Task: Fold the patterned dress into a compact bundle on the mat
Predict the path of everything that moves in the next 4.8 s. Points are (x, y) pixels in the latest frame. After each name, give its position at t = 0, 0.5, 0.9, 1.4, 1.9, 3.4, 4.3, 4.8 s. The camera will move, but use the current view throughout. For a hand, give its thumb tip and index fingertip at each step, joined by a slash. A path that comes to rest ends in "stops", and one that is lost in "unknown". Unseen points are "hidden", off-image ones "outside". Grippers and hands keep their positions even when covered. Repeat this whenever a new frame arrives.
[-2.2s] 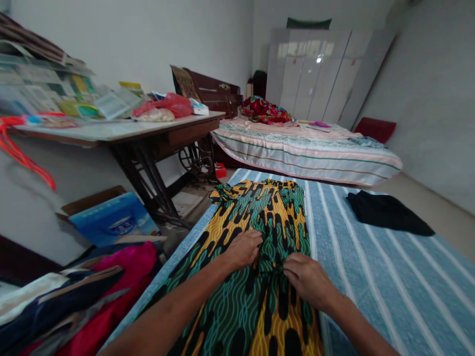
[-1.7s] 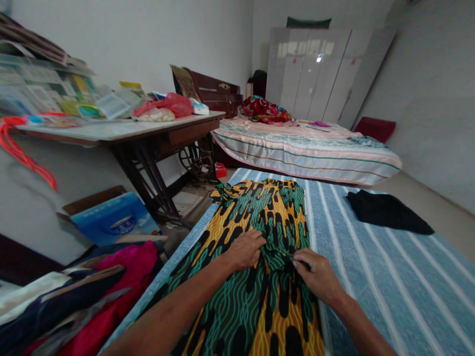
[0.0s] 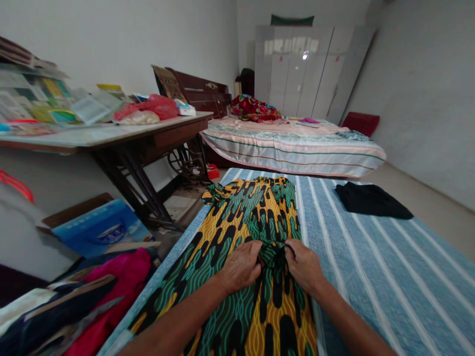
green, yellow and black patterned dress: (256, 265) (257, 264) (257, 262) (251, 255) (256, 243) (253, 240) (245, 228) (240, 229)
left hand: (257, 266)/(264, 248) (254, 261)/(265, 253) (254, 260)/(263, 259) (249, 270)/(259, 269) (255, 225)/(258, 221) (246, 214)/(247, 216) (273, 225)/(266, 211) (274, 224)/(266, 211)
right hand: (289, 249)/(283, 245) (291, 260)/(284, 255) (300, 251)/(289, 247) (297, 265)/(285, 261) (282, 218)/(284, 222) (279, 217)/(277, 218) (275, 215)/(272, 218) (256, 185)/(256, 189)

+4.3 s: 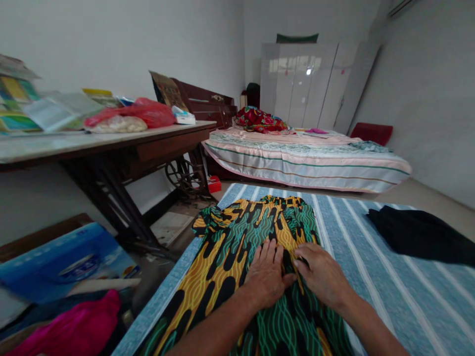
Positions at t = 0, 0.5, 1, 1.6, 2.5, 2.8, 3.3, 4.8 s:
green, yellow and black patterned dress: (252, 279) (244, 276) (238, 280) (246, 278) (244, 279) (242, 282) (246, 312) (234, 298)
left hand: (294, 275)/(281, 248) (297, 276)/(281, 248) (296, 278)/(282, 250) (293, 277)/(283, 250) (296, 274)/(285, 247) (296, 275)/(284, 248) (289, 264)/(280, 245) unknown
right hand: (298, 260)/(293, 264) (267, 209)/(266, 213) unknown

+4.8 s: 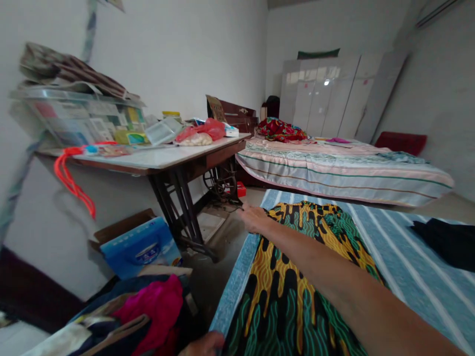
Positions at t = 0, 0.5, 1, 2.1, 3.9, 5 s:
green, yellow and black patterned dress: (293, 282) (298, 279) (349, 324) (374, 341) (351, 288) (335, 265)
right hand: (248, 225)/(241, 217) (247, 211)/(249, 207) (314, 188)/(314, 188) (352, 208)/(357, 207) (348, 212)/(348, 210) (295, 202)/(298, 201)

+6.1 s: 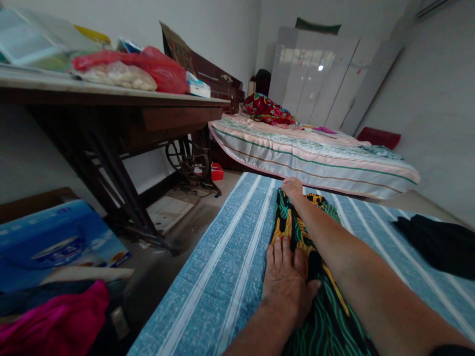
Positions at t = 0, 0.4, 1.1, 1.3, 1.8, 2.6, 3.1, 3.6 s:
green, yellow and black patterned dress: (315, 277) (322, 277) (324, 280) (323, 282) (324, 274) (305, 264) (312, 267) (311, 271)
left hand: (322, 281)/(300, 249) (321, 279)/(299, 249) (322, 280)/(301, 249) (321, 280)/(299, 246) (316, 271)/(294, 244) (280, 201)/(284, 200) (284, 202)/(285, 202) (286, 202)/(286, 202)
right hand: (279, 185)/(282, 182) (285, 186)/(283, 184) (278, 192)/(279, 187) (276, 194)/(277, 189) (306, 199)/(304, 201) (352, 246)/(337, 230) (376, 231)/(374, 229) (370, 251)/(348, 230)

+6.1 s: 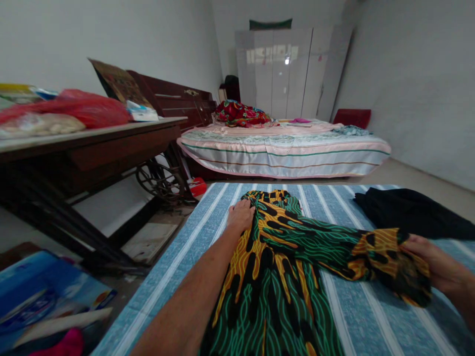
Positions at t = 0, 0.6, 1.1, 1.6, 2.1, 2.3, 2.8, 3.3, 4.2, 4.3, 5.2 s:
green, yellow and black patterned dress: (273, 277) (272, 277) (268, 274) (271, 273) (270, 275) (271, 276) (268, 272) (271, 272) (278, 293) (280, 292) (282, 282)
left hand: (254, 207)/(252, 207) (255, 208)/(253, 201) (241, 201)/(246, 196) (256, 201)/(260, 201) (256, 203)/(259, 202) (259, 201)/(258, 200) (263, 203)/(264, 202) (274, 210)/(272, 206) (285, 255)/(287, 252) (285, 250)/(286, 252) (278, 256)/(284, 252)

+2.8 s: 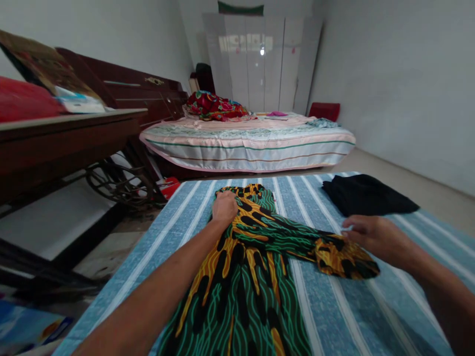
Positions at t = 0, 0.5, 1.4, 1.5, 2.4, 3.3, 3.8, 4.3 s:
green, yellow and black patterned dress: (241, 272) (244, 271) (246, 294) (247, 292) (252, 281) (252, 278) (253, 279) (257, 281)
left hand: (236, 202)/(238, 201) (249, 208)/(247, 204) (255, 253)/(259, 249) (256, 248)/(258, 249) (249, 255)/(256, 250) (247, 254)/(253, 253) (249, 255)/(254, 255) (251, 255)/(254, 255)
right hand: (344, 238)/(342, 236) (352, 247)/(343, 251) (369, 247)/(359, 248) (371, 249)/(362, 251) unknown

